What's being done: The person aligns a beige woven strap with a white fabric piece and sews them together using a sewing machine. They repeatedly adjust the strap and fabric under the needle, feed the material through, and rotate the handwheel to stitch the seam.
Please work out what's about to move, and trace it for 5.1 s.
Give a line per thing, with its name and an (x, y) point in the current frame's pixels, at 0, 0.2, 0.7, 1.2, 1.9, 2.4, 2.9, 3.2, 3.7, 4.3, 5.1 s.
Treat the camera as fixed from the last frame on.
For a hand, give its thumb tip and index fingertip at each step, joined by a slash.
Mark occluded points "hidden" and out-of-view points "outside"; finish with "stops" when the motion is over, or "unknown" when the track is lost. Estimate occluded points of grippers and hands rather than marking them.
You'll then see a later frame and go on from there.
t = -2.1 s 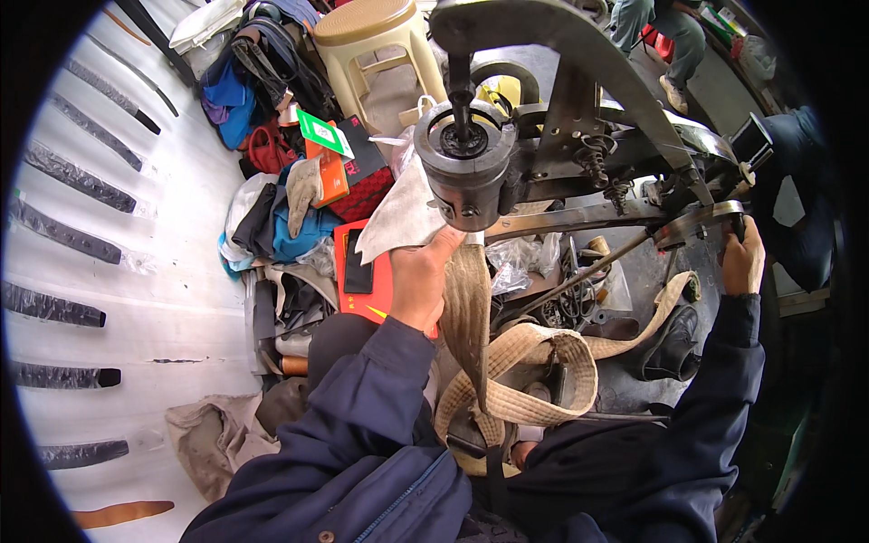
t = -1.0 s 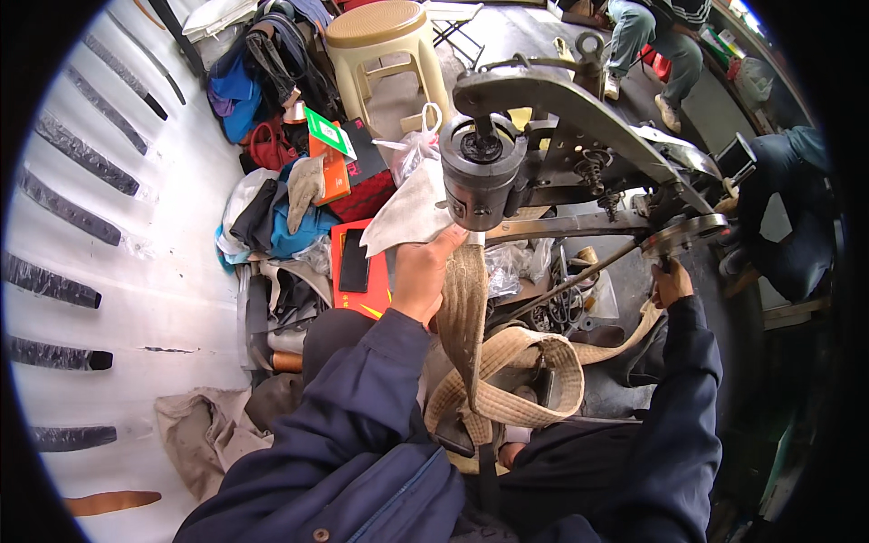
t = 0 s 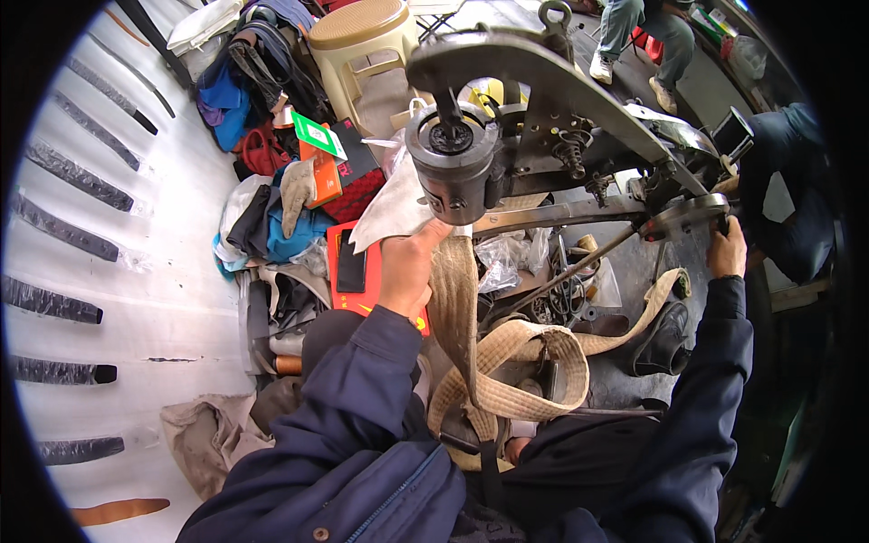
right hand: (714, 222)/(719, 224) (683, 237)/(688, 238) (714, 216)/(713, 217) (715, 220)/(721, 222) (689, 223)/(691, 220) (716, 218)/(721, 222) (649, 254)/(652, 250) (687, 224)/(687, 223) (718, 217)/(719, 220) (658, 250)/(662, 247) (715, 217)/(719, 219)

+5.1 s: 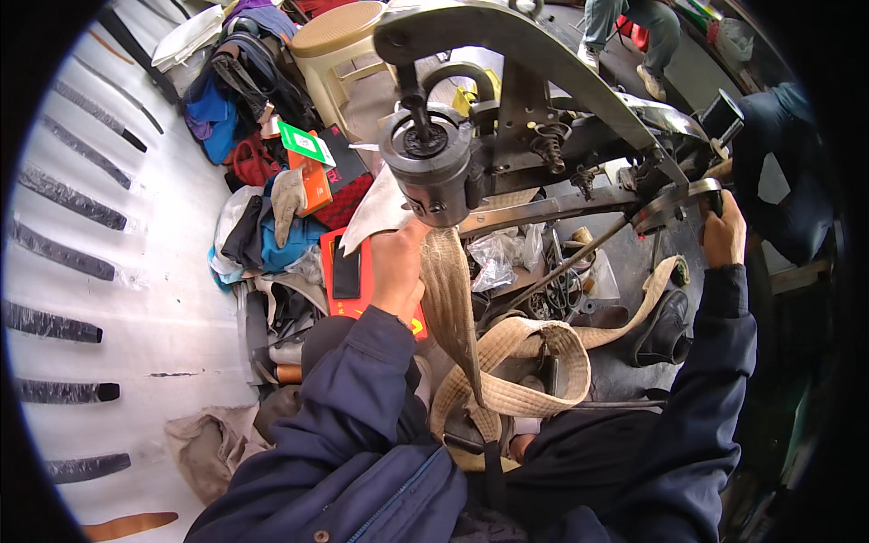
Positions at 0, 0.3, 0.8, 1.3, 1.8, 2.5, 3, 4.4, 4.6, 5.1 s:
beige woven strap: (451, 303) (451, 302) (455, 301) (454, 303) (453, 302) (451, 302) (449, 303) (446, 320) stops
left hand: (432, 212)/(426, 195) (432, 213)/(427, 197) (430, 210)/(425, 196) (434, 209)/(428, 192) (433, 209)/(431, 196) (429, 208)/(422, 190) (430, 206)/(431, 196) (419, 230)/(432, 229) (423, 238)/(433, 229) (410, 238)/(426, 230)
right hand: (709, 203)/(713, 205) (706, 213)/(710, 208) (671, 219)/(677, 215) (710, 211)/(716, 203) (670, 230)/(679, 224) (710, 207)/(714, 203) (705, 207)/(712, 203) (439, 251)/(441, 242) (445, 253)/(445, 241) (453, 295)/(451, 285)

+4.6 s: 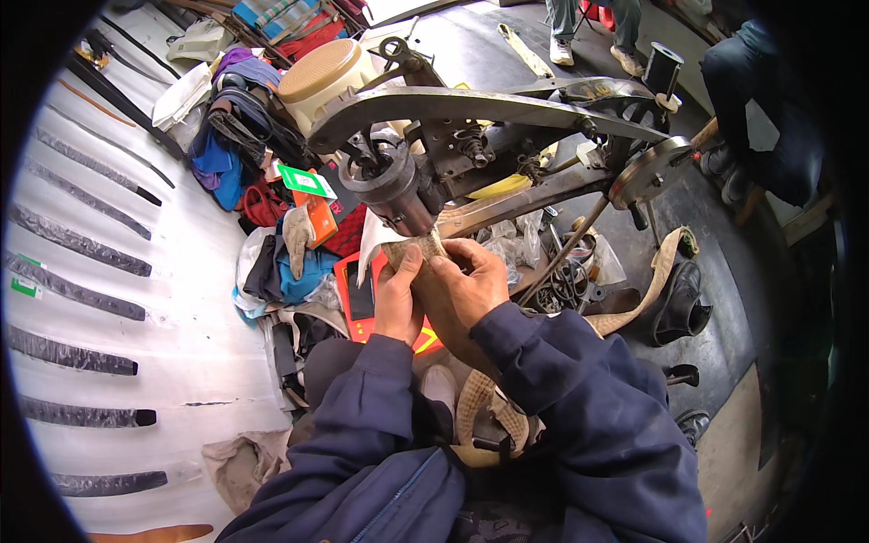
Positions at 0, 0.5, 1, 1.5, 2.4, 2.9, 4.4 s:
beige woven strap: (447, 318) (446, 317) (450, 315) (479, 323) (456, 315) (454, 311) (448, 308)
white fabric piece: (375, 236) (375, 235) (382, 228) (395, 233) (383, 227) (381, 229) (374, 231)
left hand: (412, 249)/(423, 241) (402, 251)/(417, 242) (422, 281)/(423, 266) (468, 301)/(455, 274) (424, 248)/(426, 237) (420, 243)/(422, 235) (412, 236)/(420, 230)
right hand: (437, 260)/(436, 250) (449, 297)/(447, 289) (453, 288)/(445, 281) (475, 262)/(459, 260) (453, 282)/(453, 276) (555, 251)/(557, 235) (685, 178)/(691, 179)

